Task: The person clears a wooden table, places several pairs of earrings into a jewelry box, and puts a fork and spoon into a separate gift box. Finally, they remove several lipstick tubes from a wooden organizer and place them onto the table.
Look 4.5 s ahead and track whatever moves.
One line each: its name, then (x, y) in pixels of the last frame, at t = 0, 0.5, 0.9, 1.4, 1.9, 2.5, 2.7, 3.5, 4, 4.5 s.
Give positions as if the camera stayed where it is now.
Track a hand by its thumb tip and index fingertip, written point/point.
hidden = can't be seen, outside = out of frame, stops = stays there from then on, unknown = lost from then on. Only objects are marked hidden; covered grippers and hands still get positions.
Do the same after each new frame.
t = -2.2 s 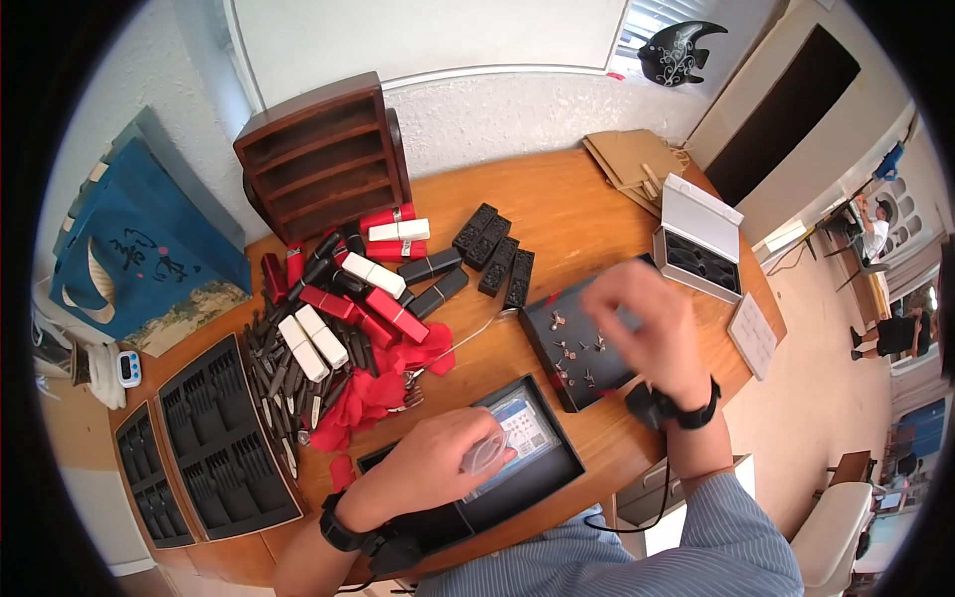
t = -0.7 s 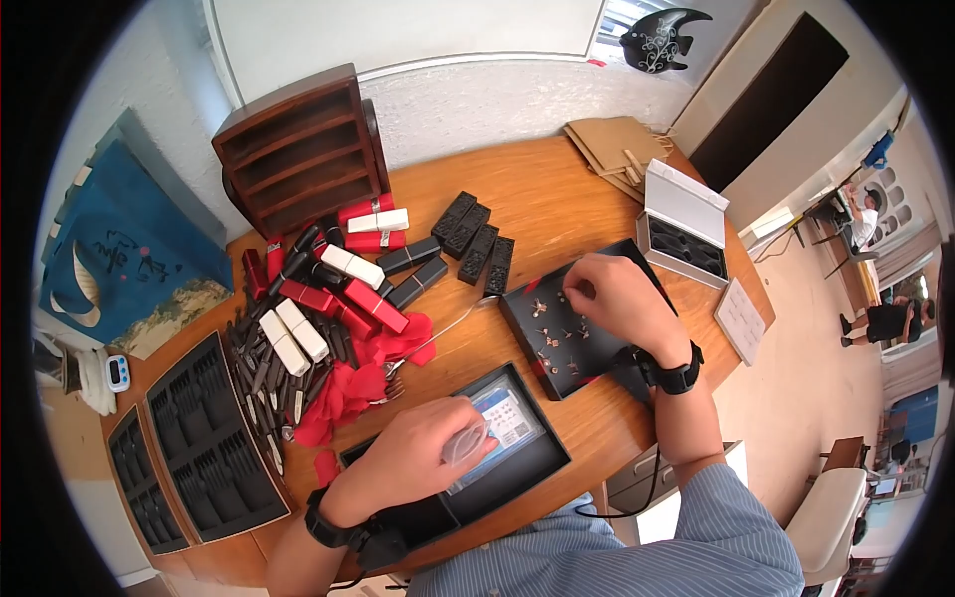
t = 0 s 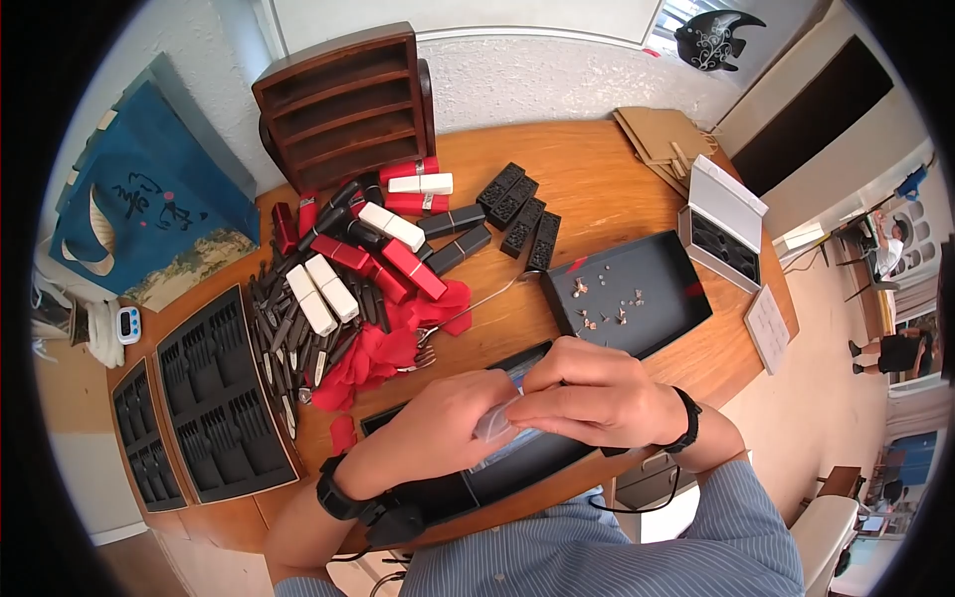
tiny stud earring: (601, 279) (601, 279) (601, 279) (601, 279) (601, 279) (601, 279) (598, 283) (589, 295) (508, 410) hidden
right hand: (528, 428)/(515, 410) (578, 331)/(578, 312) (618, 279)/(621, 275) (613, 284)/(616, 280) (526, 435)/(517, 421) (543, 398)/(534, 381) (614, 278)/(615, 268) (599, 303)/(599, 298) (531, 427)/(519, 407) (635, 262)/(636, 256)

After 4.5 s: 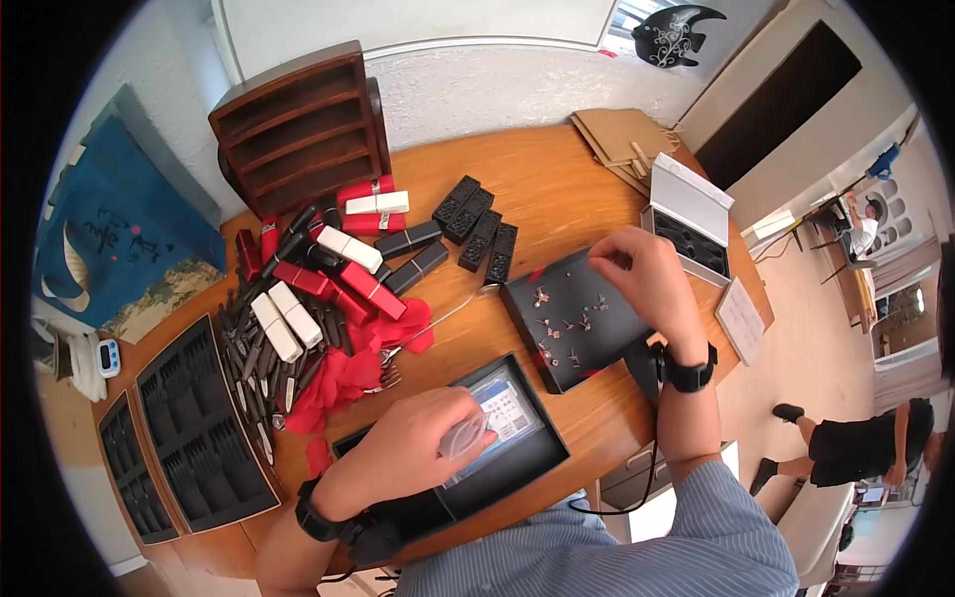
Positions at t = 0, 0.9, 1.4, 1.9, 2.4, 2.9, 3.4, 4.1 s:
tiny stud earring: (569, 275) (574, 277) (470, 440) (468, 434) hidden hidden hidden hidden
right hand: (595, 268)/(595, 261) (579, 280)/(580, 277) (491, 446)/(491, 437) (493, 442)/(482, 427) (606, 300)/(607, 300) (594, 308)/(595, 304) (527, 400)/(530, 392) (495, 436)/(478, 420)

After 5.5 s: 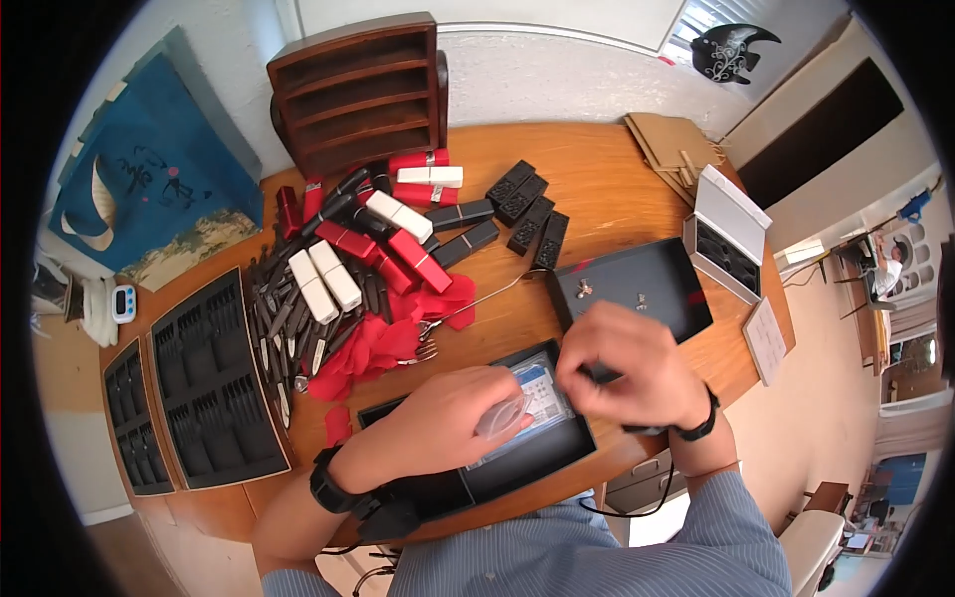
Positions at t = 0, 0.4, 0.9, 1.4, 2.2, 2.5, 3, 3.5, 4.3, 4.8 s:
right hand: (571, 375)/(576, 373) (526, 421)/(523, 409) (535, 422)/(521, 400) (660, 295)/(660, 289) (651, 305)/(650, 300) (653, 297)/(656, 296) (546, 421)/(549, 406) (536, 429)/(523, 407) (658, 302)/(664, 290) (642, 296)/(642, 293)

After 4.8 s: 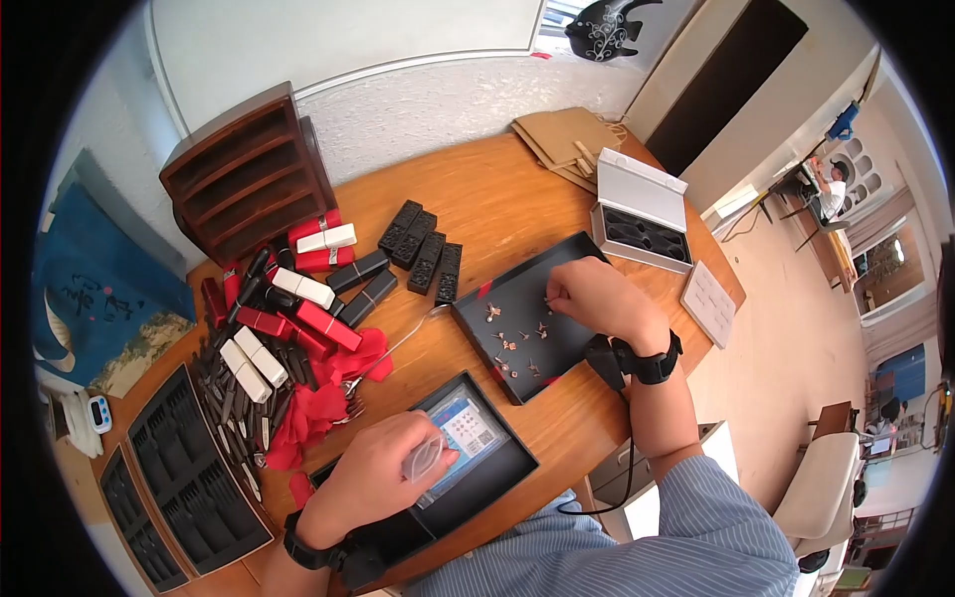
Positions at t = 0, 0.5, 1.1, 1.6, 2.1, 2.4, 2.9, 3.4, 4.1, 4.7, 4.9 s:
right hand: (556, 301)/(556, 298) (562, 285)/(564, 283) (547, 296)/(547, 292) (469, 412)/(464, 402) (448, 452)/(434, 440) (463, 418)/(451, 407) (569, 303)/(574, 293) (564, 303)/(565, 299) (491, 374)/(492, 367) (449, 458)/(434, 443) (452, 452)/(439, 437)

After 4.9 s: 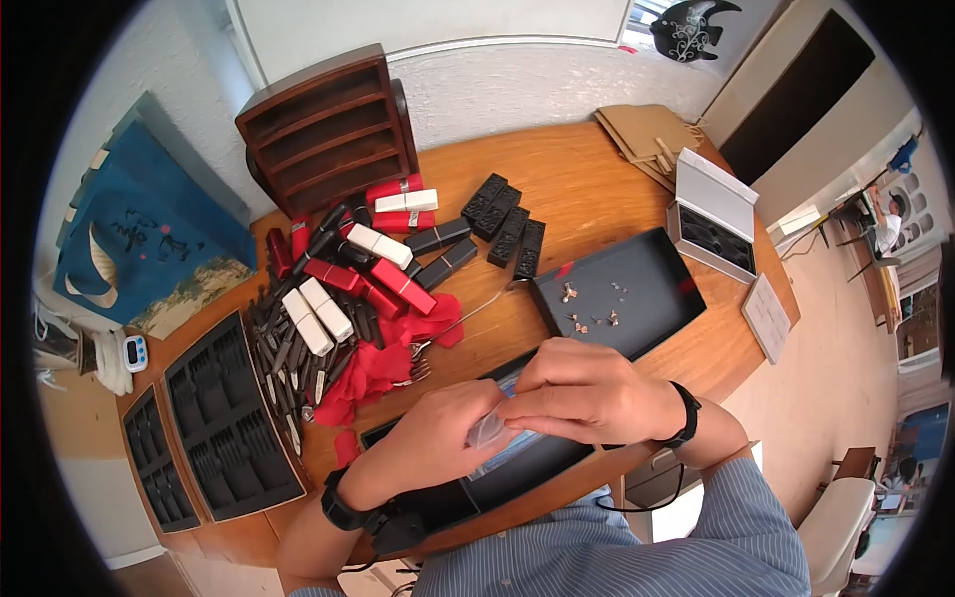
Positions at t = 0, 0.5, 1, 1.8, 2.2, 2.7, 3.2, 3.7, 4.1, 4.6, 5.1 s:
right hand: (522, 424)/(513, 407) (644, 284)/(649, 278) (631, 294)/(636, 288) (617, 289)/(619, 287) (515, 426)/(510, 416) (514, 430)/(505, 413) (635, 288)/(640, 278) (630, 289)/(634, 286) (632, 286)/(633, 284) (519, 435)/(522, 427) (522, 429)/(509, 417)

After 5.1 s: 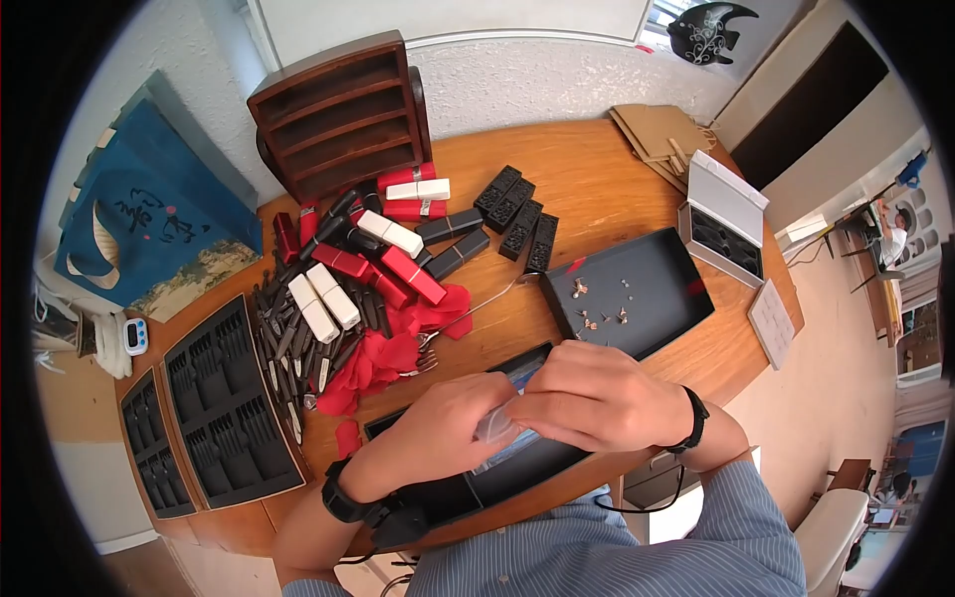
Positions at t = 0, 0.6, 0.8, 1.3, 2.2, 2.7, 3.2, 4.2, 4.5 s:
right hand: (531, 424)/(520, 411) (646, 288)/(650, 284) (633, 289)/(639, 285) (638, 284)/(640, 284) (527, 428)/(516, 410) (539, 417)/(535, 400) (636, 301)/(644, 292) (642, 297)/(642, 296) (645, 298)/(648, 292)

